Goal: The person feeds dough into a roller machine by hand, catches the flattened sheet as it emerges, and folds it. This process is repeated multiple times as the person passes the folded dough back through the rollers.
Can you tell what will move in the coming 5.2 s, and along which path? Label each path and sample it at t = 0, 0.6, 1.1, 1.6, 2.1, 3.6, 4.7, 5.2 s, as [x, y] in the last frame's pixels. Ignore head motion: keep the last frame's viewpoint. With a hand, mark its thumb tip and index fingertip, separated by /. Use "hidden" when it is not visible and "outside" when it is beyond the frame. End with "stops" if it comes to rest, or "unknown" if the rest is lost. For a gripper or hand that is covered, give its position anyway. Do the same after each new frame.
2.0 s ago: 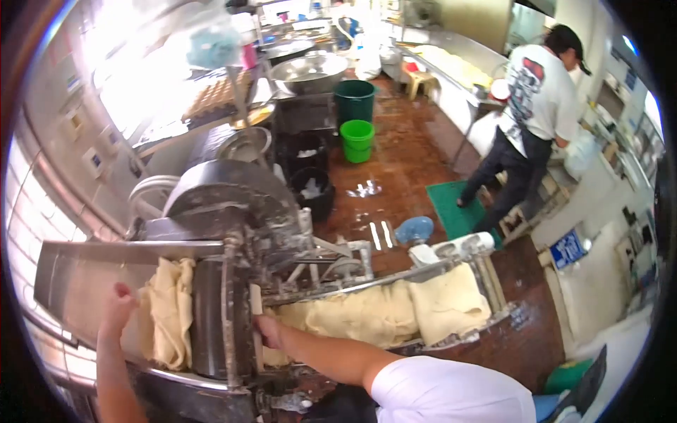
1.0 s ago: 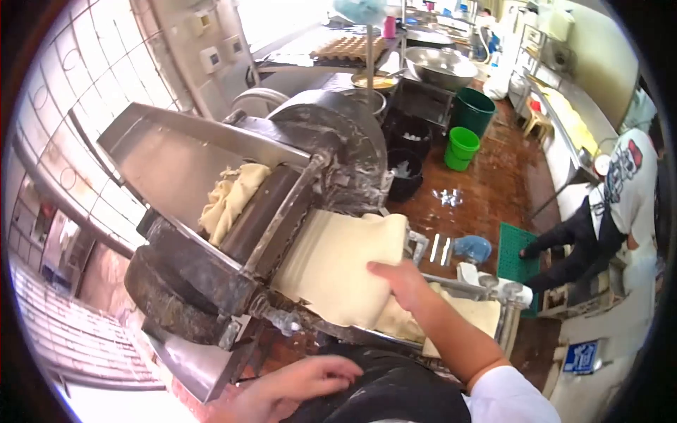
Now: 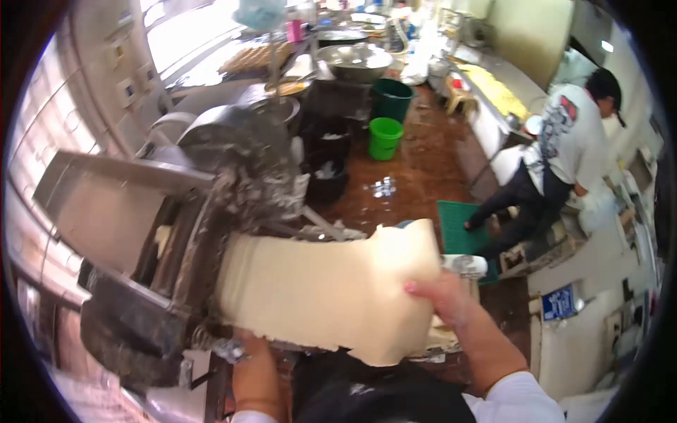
smooth flattened dough sheet: [333, 294] [358, 299] [383, 298] [439, 295] [430, 309] stops
left hand: [248, 289]/[255, 287] [324, 274]/[316, 265] [414, 319]/[419, 293] [351, 332]/[339, 310] [326, 353]/[316, 341] [404, 418]/[399, 418] [504, 379]/[495, 388] [508, 367]/[498, 378]
right hand: [408, 283]/[399, 270] [407, 277]/[397, 272] [427, 275]/[405, 278] [473, 267]/[454, 270] [451, 301]/[456, 298] [512, 338]/[511, 337] [510, 290]/[509, 292] [507, 281]/[505, 283]

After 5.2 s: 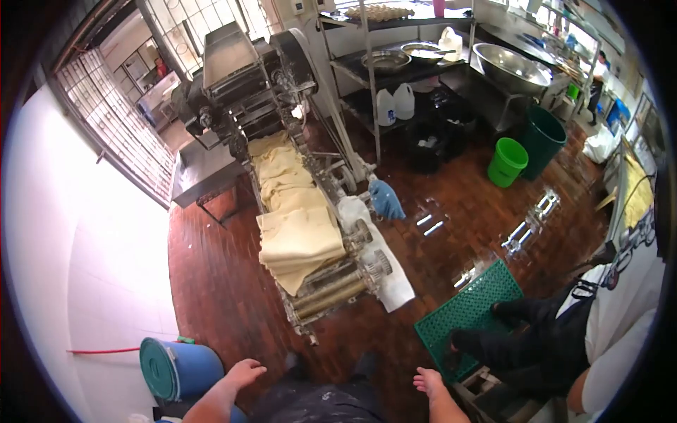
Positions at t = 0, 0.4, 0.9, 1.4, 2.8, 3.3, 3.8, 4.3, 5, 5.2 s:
left hand: [265, 368]/[258, 364] [267, 368]/[259, 362] [264, 366]/[257, 362] [259, 369]/[253, 365] [245, 365]/[242, 365] [243, 371]/[243, 374] [208, 344]/[213, 337] [202, 308]/[207, 306] unknown
right hand: [418, 367]/[419, 369] [421, 366]/[421, 369] [421, 362]/[422, 365] [421, 363]/[422, 366] [399, 358]/[402, 361] [399, 355]/[402, 358] [357, 372]/[359, 379] [330, 359]/[332, 372] unknown

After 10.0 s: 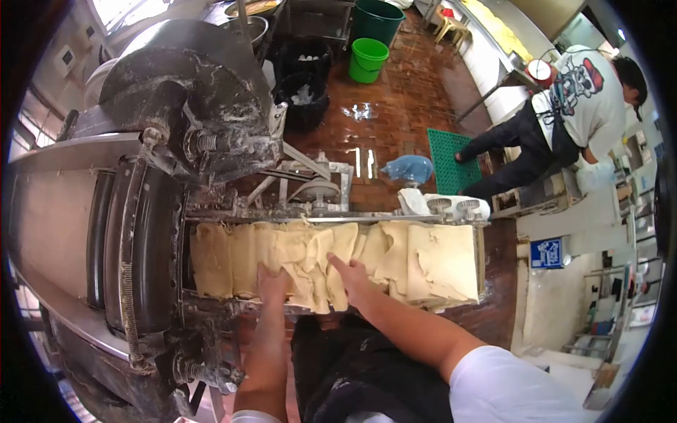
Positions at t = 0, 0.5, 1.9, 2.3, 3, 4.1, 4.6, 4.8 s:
bunch of crumpled dough sheets: [312, 264] [320, 262] [377, 254] [371, 258] [398, 264] [302, 259] [285, 266] [285, 264]
left hand: [286, 263]/[265, 260] [298, 260]/[300, 254] [371, 267]/[372, 260] [331, 289]/[342, 290] [285, 285]/[303, 271] [280, 287]/[276, 288] [259, 261]/[248, 260] [268, 256]/[248, 258]
right hand: [332, 250]/[331, 260] [330, 263]/[333, 253] [380, 274]/[396, 253] [372, 268]/[393, 248] [408, 264]/[406, 246] [306, 264]/[312, 242] [296, 263]/[318, 249] [304, 248]/[329, 247]

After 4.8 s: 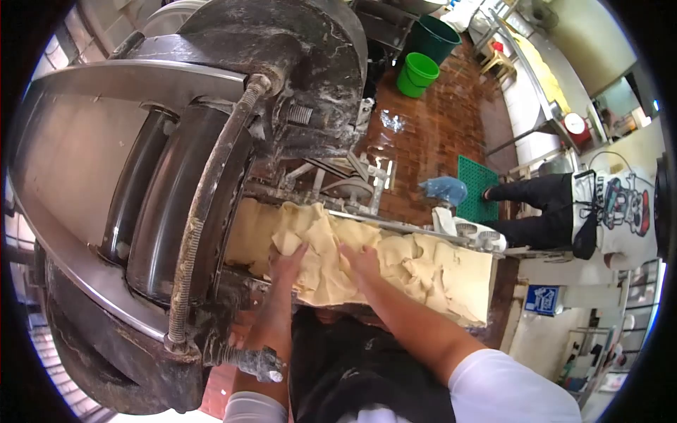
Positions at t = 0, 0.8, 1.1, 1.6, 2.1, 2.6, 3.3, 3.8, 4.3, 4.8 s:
bunch of crumpled dough sheets: [317, 254] [374, 263] [409, 268] [513, 368] hidden [128, 146] [47, 184] [27, 198] [20, 193] [69, 149]
left hand: [303, 242]/[278, 240] [382, 266]/[359, 253] [418, 278]/[392, 256] [539, 396]/[563, 357] unknown
right hand: [343, 242]/[363, 247] [395, 256]/[386, 248] [438, 268]/[416, 246] [590, 326]/[494, 240] unknown

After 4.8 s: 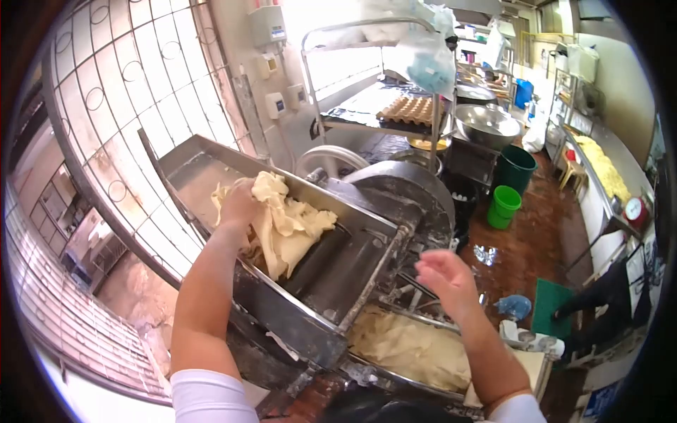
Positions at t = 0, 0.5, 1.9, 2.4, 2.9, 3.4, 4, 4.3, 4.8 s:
bunch of crumpled dough sheets: [277, 222] [268, 218] [260, 206] [284, 206] [268, 208] [265, 221] [290, 236] [293, 239] [294, 241]
left hand: [260, 193]/[260, 178] [245, 209]/[230, 199] [257, 145]/[262, 134] [252, 198]/[253, 203] [232, 185]/[230, 182] [237, 196]/[234, 193] [250, 208]/[252, 199] [253, 216]/[252, 211] [250, 187]/[244, 194]
right hand: [422, 270]/[422, 255] [262, 248]/[270, 215] [264, 148]/[254, 163] [303, 162]/[289, 161] [280, 178]/[268, 179] [276, 215]/[286, 207] [315, 203]/[317, 194] [389, 222]/[388, 217] [409, 292]/[405, 291]

